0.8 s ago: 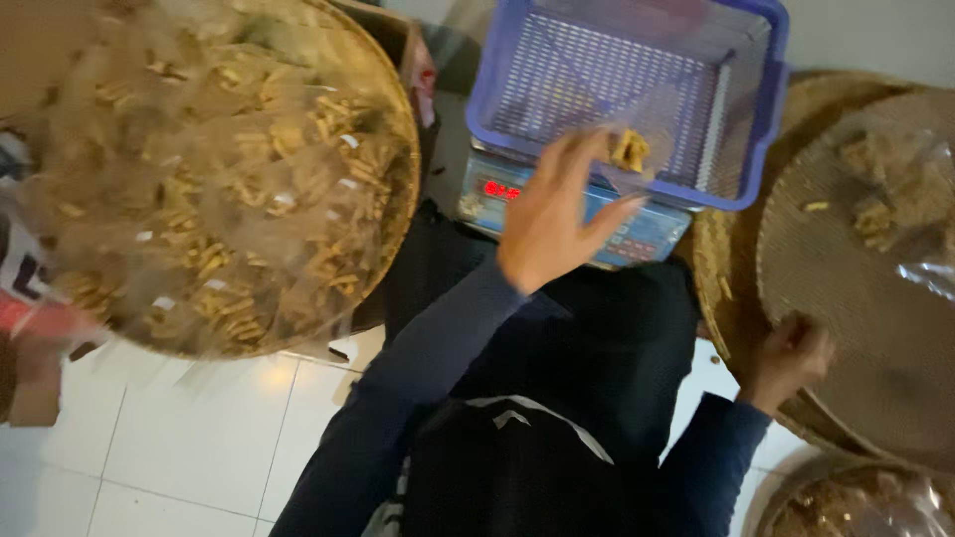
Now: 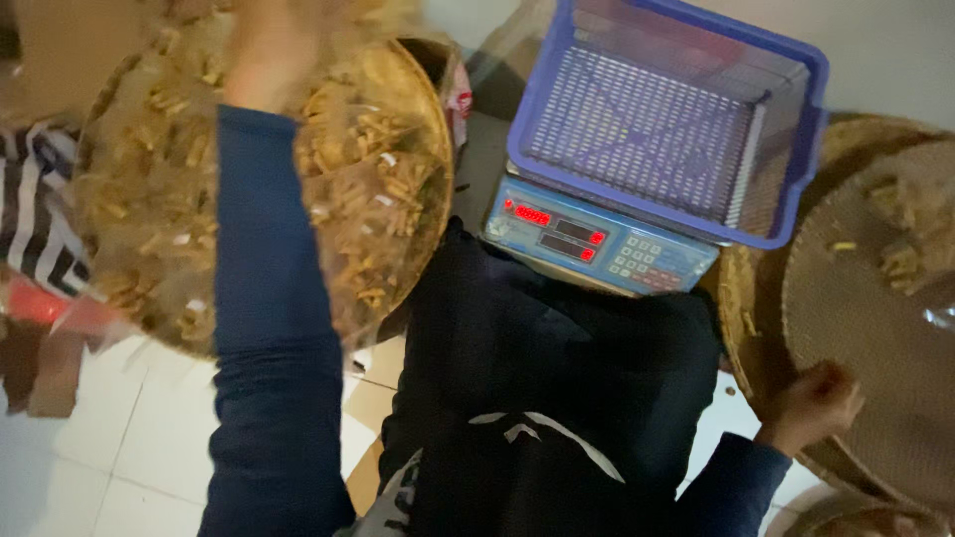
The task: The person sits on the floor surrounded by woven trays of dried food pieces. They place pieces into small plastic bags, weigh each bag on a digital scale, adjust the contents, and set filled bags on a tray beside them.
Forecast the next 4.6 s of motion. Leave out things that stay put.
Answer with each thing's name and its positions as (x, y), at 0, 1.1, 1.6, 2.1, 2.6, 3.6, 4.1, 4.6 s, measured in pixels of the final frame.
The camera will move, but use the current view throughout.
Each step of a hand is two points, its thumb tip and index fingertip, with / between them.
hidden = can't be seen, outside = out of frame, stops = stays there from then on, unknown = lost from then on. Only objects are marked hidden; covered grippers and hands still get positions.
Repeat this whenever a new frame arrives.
small clear bag of dried food sticks: (916, 263) outside outside (908, 209) (652, 184) (604, 160) (583, 160) (562, 161)
right hand: (824, 370)/(823, 370) (876, 245)/(878, 239) outside outside (696, 199)/(704, 192) (855, 313)/(875, 308) (588, 164)/(550, 143) (555, 146)/(553, 132)

